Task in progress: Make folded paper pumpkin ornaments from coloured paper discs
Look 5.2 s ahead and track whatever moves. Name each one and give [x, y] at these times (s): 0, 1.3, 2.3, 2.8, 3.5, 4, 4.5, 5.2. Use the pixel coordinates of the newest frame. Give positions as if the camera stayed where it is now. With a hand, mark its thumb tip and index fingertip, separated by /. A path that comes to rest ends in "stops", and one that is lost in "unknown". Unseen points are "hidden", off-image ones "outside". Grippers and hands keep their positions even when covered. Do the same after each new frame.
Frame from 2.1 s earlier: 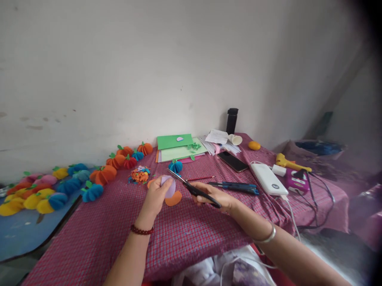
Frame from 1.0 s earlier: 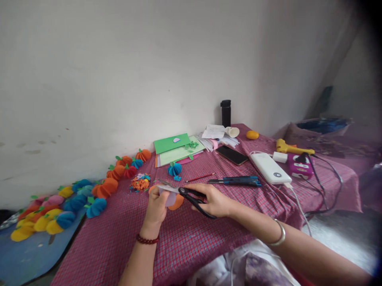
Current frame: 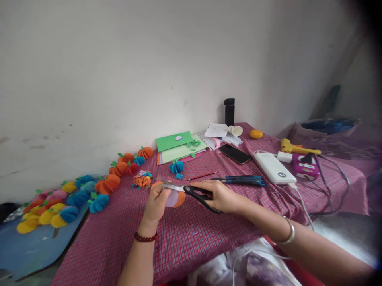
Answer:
black-handled scissors: [190, 191] [196, 193] [201, 194] [205, 196] [212, 196] stops
lilac paper template: [171, 197] [174, 197] [173, 196] [170, 192] [180, 172] [184, 174] stops
orange paper piece: [155, 184] [155, 184] [155, 184] [155, 184] [155, 184] [161, 190] [172, 186] [175, 178]
left hand: [171, 187]/[174, 189] [174, 189]/[179, 194] [174, 189]/[178, 192] [170, 180]/[171, 178] [155, 178]/[158, 178] [158, 187]/[152, 182] [168, 181]/[165, 179] [172, 185]/[170, 174]
right hand: [198, 198]/[187, 186] [207, 199]/[194, 188] [217, 198]/[204, 192] [223, 200]/[209, 189] [178, 174]/[183, 173] [186, 173]/[189, 172] [186, 172]/[188, 171] [186, 172]/[186, 169]

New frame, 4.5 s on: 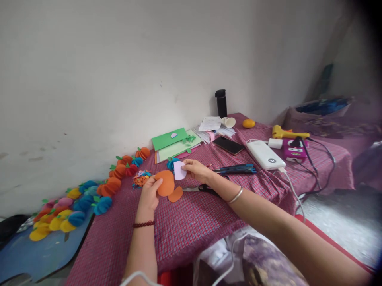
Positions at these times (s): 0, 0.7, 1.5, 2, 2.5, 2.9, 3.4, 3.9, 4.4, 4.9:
lilac paper template: [180, 170] [180, 170] [179, 170] [176, 179] [175, 182] [177, 180] [178, 179] [177, 179] [177, 178] [174, 180]
left hand: [164, 179]/[162, 177] [168, 182]/[165, 172] [165, 175]/[167, 179] [167, 176]/[169, 180] [173, 178]/[174, 183] [175, 179]/[173, 184] [173, 177]/[174, 183] [177, 180]/[175, 184] [175, 181]/[174, 185] [172, 181]/[168, 184]
right hand: [180, 168]/[183, 167] [180, 168]/[181, 165] [180, 169]/[183, 168] [178, 176]/[181, 173] [178, 179]/[180, 176] [179, 177]/[181, 175] [180, 176]/[181, 175] [181, 176]/[182, 174] [181, 176]/[181, 175] [174, 173]/[176, 175]

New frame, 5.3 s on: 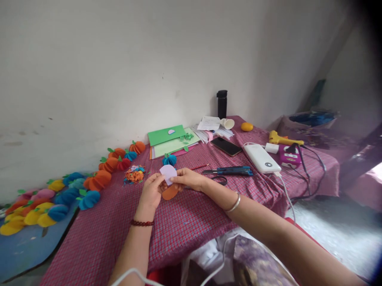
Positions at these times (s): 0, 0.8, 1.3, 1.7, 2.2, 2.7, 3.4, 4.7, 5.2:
black-handled scissors: [207, 182] [207, 182] [207, 182] [197, 189] [200, 188] [178, 190] [179, 191] [178, 195] [176, 196]
lilac paper template: [168, 173] [170, 176] [169, 179] [163, 179] [164, 181] [164, 186] [165, 191] [168, 193] [169, 193]
left hand: [167, 175]/[163, 181] [169, 176]/[170, 178] [170, 173]/[172, 172] [163, 173]/[165, 172] [164, 174]/[166, 173] [165, 179]/[165, 180] [168, 183]/[167, 183] [171, 186]/[170, 183] [171, 186]/[170, 182]
right hand: [168, 181]/[172, 184] [169, 177]/[173, 177] [170, 175]/[174, 178] [210, 189]/[201, 184] [218, 190]/[206, 182] [201, 208]/[187, 179] [202, 197]/[186, 182] [204, 198]/[188, 185] [205, 197]/[188, 186]

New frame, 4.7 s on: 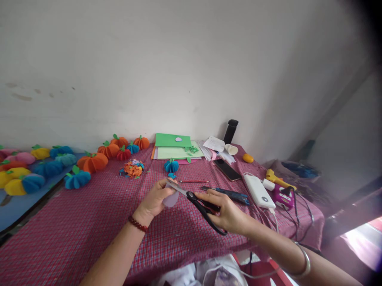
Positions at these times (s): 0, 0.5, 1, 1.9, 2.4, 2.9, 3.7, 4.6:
black-handled scissors: [194, 199] [194, 200] [198, 198] [198, 196] [223, 206] [223, 206] [223, 206] [208, 197]
lilac paper template: [171, 196] [172, 197] [173, 198] [167, 187] [172, 188] [172, 174] [176, 178] [169, 184]
left hand: [176, 189]/[175, 187] [177, 190]/[176, 186] [180, 192]/[178, 187] [172, 179]/[170, 184] [173, 175]/[172, 184] [161, 167]/[172, 168] [175, 179]/[174, 167] [174, 177]/[172, 176]
right hand: [206, 212]/[193, 194] [206, 211]/[194, 195] [210, 211]/[197, 192] [211, 205]/[199, 193] [177, 191]/[178, 187] [176, 177]/[175, 178] [177, 178]/[179, 176] [212, 209]/[205, 198]

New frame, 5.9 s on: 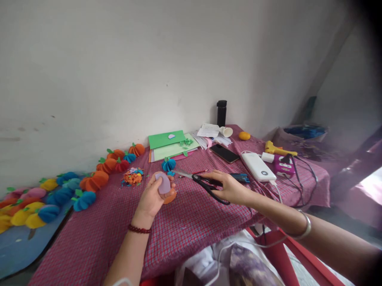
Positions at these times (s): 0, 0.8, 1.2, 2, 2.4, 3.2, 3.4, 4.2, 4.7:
black-handled scissors: [199, 180] [206, 188] [209, 181] [180, 171] [177, 169] [187, 181] stops
lilac paper template: [162, 183] [170, 189] hidden hidden hidden hidden hidden hidden hidden
orange paper piece: hidden hidden [169, 181] [168, 180] [163, 184] [162, 184] [162, 183] [164, 187] [164, 188]
left hand: [164, 178]/[164, 176] [167, 179]/[176, 182] [167, 180]/[164, 171] [170, 179]/[165, 175] [168, 179]/[166, 177] [167, 180]/[168, 179] stops
right hand: [208, 188]/[198, 175] [216, 195]/[204, 181] [213, 193]/[204, 179] [176, 177]/[177, 163] [180, 181]/[178, 164] [197, 188]/[186, 177] stops

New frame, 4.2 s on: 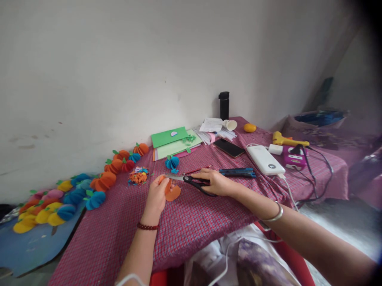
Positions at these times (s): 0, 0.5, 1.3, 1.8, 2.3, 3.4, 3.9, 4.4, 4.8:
black-handled scissors: [190, 180] [190, 180] [194, 180] [203, 186] [216, 183] stops
orange paper piece: [168, 186] [167, 186] [164, 183] [147, 183] [147, 184] [158, 184] [161, 185] [169, 192] [168, 184]
orange paper piece: [174, 194] [174, 194] [174, 194] [174, 194] [170, 194] [172, 174] [167, 185] [171, 183] [169, 182]
left hand: [171, 178]/[171, 179] [171, 178]/[171, 179] [159, 171]/[168, 175] [135, 172]/[144, 169] [134, 173]/[150, 168] [151, 171]/[161, 171] [149, 172]/[167, 169] [167, 172]/[173, 169] [168, 181]/[167, 182]
right hand: [201, 186]/[188, 176] [201, 187]/[188, 177] [205, 185]/[193, 178] [201, 184]/[197, 182] [176, 197]/[175, 192] [173, 170]/[176, 171] [170, 186]/[172, 184] [170, 185]/[170, 180] [171, 181]/[175, 180]

